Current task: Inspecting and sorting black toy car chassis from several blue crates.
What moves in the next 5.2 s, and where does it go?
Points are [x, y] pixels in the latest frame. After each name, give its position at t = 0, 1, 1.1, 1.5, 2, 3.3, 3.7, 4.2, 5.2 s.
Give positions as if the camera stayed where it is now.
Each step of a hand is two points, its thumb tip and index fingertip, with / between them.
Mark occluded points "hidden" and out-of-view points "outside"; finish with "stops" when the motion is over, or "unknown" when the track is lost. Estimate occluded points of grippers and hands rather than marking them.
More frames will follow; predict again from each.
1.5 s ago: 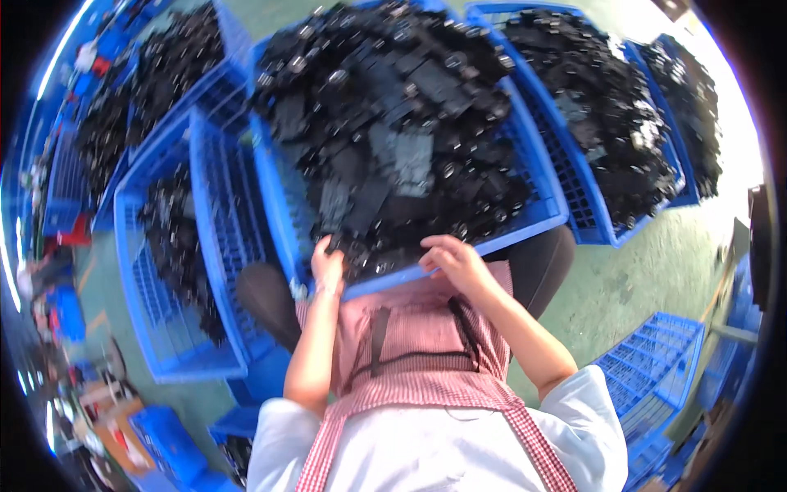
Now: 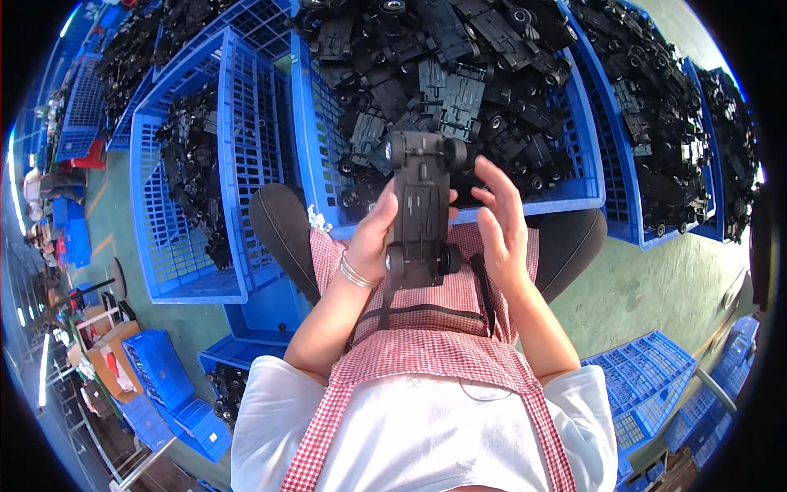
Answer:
black toy car chassis: [421, 207] [640, 73] hidden hidden hidden hidden hidden hidden hidden
black toy car chassis: hidden [400, 139] [395, 136] [393, 138] [409, 175] [424, 197] [416, 207] [533, 167] hidden
left hand: [387, 186]/[421, 168] [399, 157]/[368, 147] [397, 155]/[352, 145] [384, 148]/[375, 156] [389, 208]/[386, 203] [387, 186]/[441, 181] [382, 196]/[439, 194] [397, 177]/[397, 170] [394, 161]/[387, 158]
right hand: [481, 207]/[482, 171] [673, 93]/[653, 89] [662, 70]/[659, 71] [531, 189]/[526, 177] [438, 203]/[430, 191] [488, 210]/[486, 181] [483, 212]/[481, 183] [535, 184]/[531, 169] [492, 204]/[482, 195]

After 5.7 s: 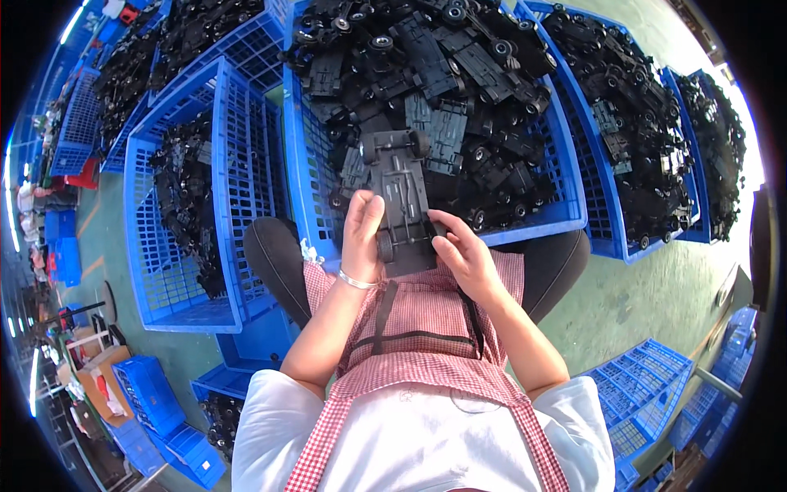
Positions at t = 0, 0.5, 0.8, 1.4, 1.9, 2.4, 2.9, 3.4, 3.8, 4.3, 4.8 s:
black toy car chassis: [401, 200] [390, 213] [419, 238] [434, 234] hidden hidden hidden hidden hidden hidden hidden
black toy car chassis: hidden hidden hidden hidden hidden [407, 211] [418, 213] [409, 206] [426, 230] [456, 224] hidden
left hand: [378, 198]/[380, 204] [358, 195]/[411, 187] [386, 225]/[423, 207] [404, 218]/[414, 207] [397, 238]/[379, 198] [396, 229]/[388, 183] [362, 172]/[433, 168] [373, 184]/[425, 178] [399, 210]/[436, 201] [401, 218]/[419, 219] [381, 187]/[355, 179]
right hand: [439, 240]/[441, 209] [471, 272]/[454, 271] [482, 218]/[481, 188] [450, 259]/[451, 238] [579, 100]/[595, 87] [476, 218]/[473, 201] [446, 250]/[451, 220] [498, 259]/[481, 242] [485, 215]/[483, 183] [479, 243]/[473, 233] [527, 188]/[530, 169]

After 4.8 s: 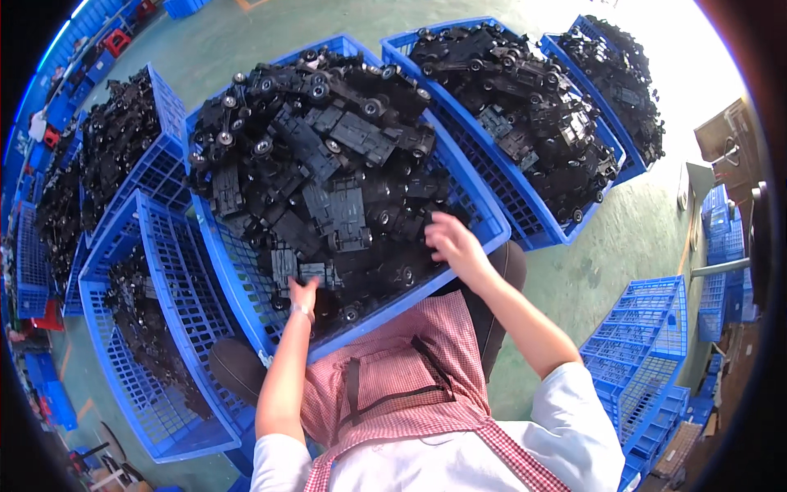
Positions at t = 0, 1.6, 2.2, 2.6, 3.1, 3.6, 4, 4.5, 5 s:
black toy car chassis: [284, 269] [311, 301] [326, 313] [323, 310] [344, 331] [376, 312] hidden hidden hidden
black toy car chassis: hidden hidden hidden hidden hidden hidden hidden [329, 282] [316, 268]
left hand: [312, 276]/[288, 275] [300, 306]/[343, 287] [305, 306]/[342, 278] [306, 309]/[327, 278] [325, 329]/[350, 295] [350, 311]/[357, 297] [313, 290]/[301, 286] [313, 269]/[285, 292] [318, 278]/[296, 278]
right hand: [436, 234]/[434, 213] [378, 349]/[367, 309] [374, 340]/[357, 361] [405, 324]/[388, 307] [394, 283]/[384, 260] [391, 332]/[387, 306] [523, 99]/[530, 97] [457, 262]/[453, 250] [383, 291]/[374, 288]

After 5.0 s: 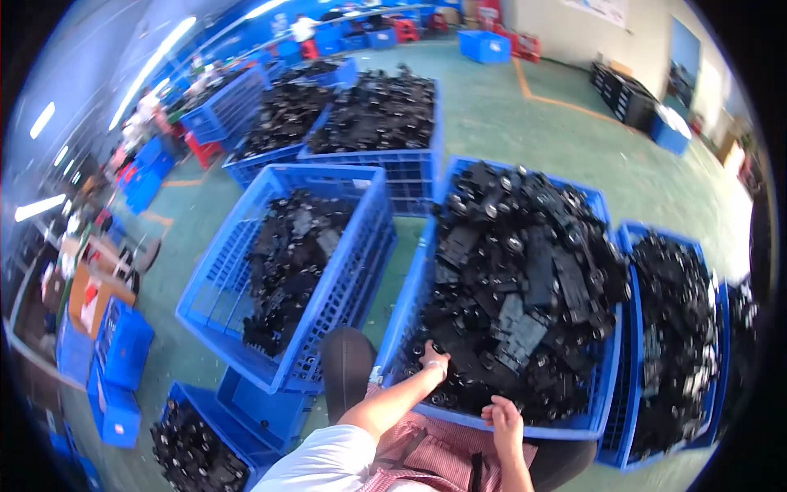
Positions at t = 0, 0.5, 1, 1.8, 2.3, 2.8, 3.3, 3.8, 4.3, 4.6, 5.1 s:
black toy car chassis: [450, 348] [486, 353] [471, 349] [471, 355] [469, 366] [453, 405] [451, 401] [449, 400] [471, 408] [590, 423] [673, 382]
left hand: [444, 356]/[429, 341] [488, 361]/[472, 367] [460, 355]/[450, 358] [466, 343]/[458, 356] [448, 379]/[466, 374] [433, 377]/[476, 389] [430, 376]/[470, 386] [432, 374]/[471, 384] [451, 375]/[462, 376] [440, 368]/[424, 353] [428, 377]/[426, 369]
right hand: [498, 407]/[494, 400] [501, 411]/[496, 403] [498, 424]/[494, 416] [492, 412]/[489, 402] [468, 412]/[477, 389] [489, 442]/[479, 439] [505, 426]/[507, 410] [506, 418]/[496, 410] [485, 428]/[486, 417] [597, 439]/[598, 432] [693, 379]/[683, 380]

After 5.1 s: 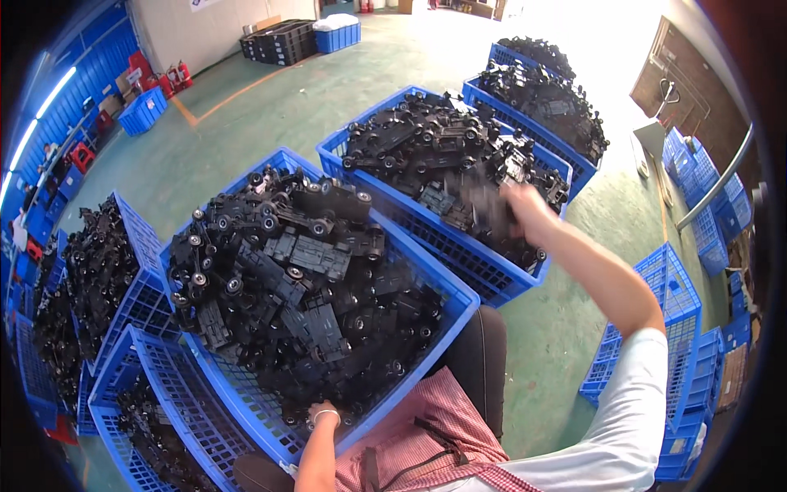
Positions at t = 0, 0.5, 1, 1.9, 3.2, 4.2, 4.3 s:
black toy car chassis: [314, 399] [315, 400] [319, 396] [368, 413] [334, 421] hidden hidden
left hand: [332, 409]/[325, 405] [340, 413]/[335, 404] [298, 386]/[299, 386] [336, 411]/[367, 391] [311, 412]/[330, 395] [332, 386]/[299, 387] [330, 383]/[299, 387]
right hand: [502, 183]/[494, 194] [417, 340]/[412, 325] [408, 392]/[400, 381] [383, 429]/[376, 454] [402, 408]/[391, 398] [432, 334]/[424, 326] [435, 339]/[426, 331]

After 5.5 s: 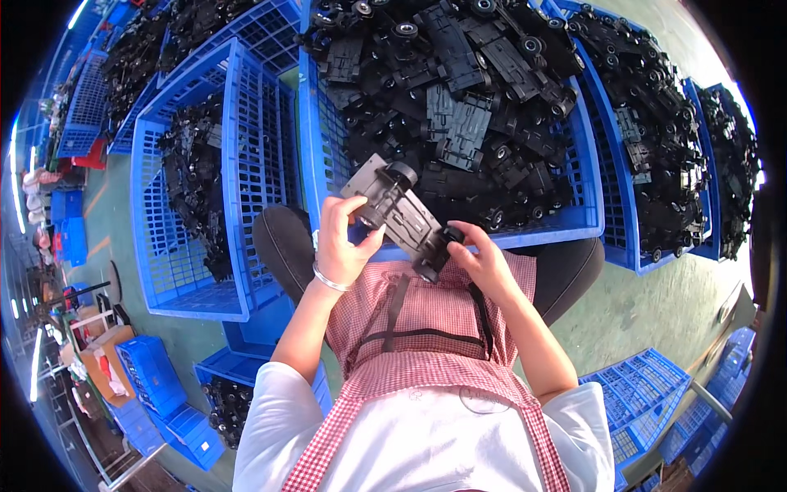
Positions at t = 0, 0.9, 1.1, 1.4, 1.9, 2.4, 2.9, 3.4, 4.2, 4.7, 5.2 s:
black toy car chassis: [401, 216] [417, 221] [406, 211] [410, 210] [409, 211] [414, 209] [630, 136] hidden hidden hidden hidden
black toy car chassis: hidden hidden hidden hidden hidden hidden hidden hidden [420, 160] [411, 198] [452, 199]
left hand: [379, 228]/[362, 198] [383, 215]/[443, 215] [372, 204]/[430, 200] [376, 202]/[431, 195] [385, 205]/[428, 196] [393, 215]/[427, 201] [406, 231]/[411, 221] [436, 172]/[413, 160] [449, 183]/[437, 168] [381, 219]/[354, 193] [416, 240]/[394, 208]
right hand: [451, 245]/[456, 219] [483, 239]/[475, 220] [484, 275]/[472, 256] [484, 274]/[476, 247] [460, 266]/[461, 241] [451, 269]/[454, 243] [637, 173]/[632, 163] [562, 220]/[556, 208] [526, 229]/[517, 219] [455, 230]/[451, 203] [463, 217]/[454, 193]

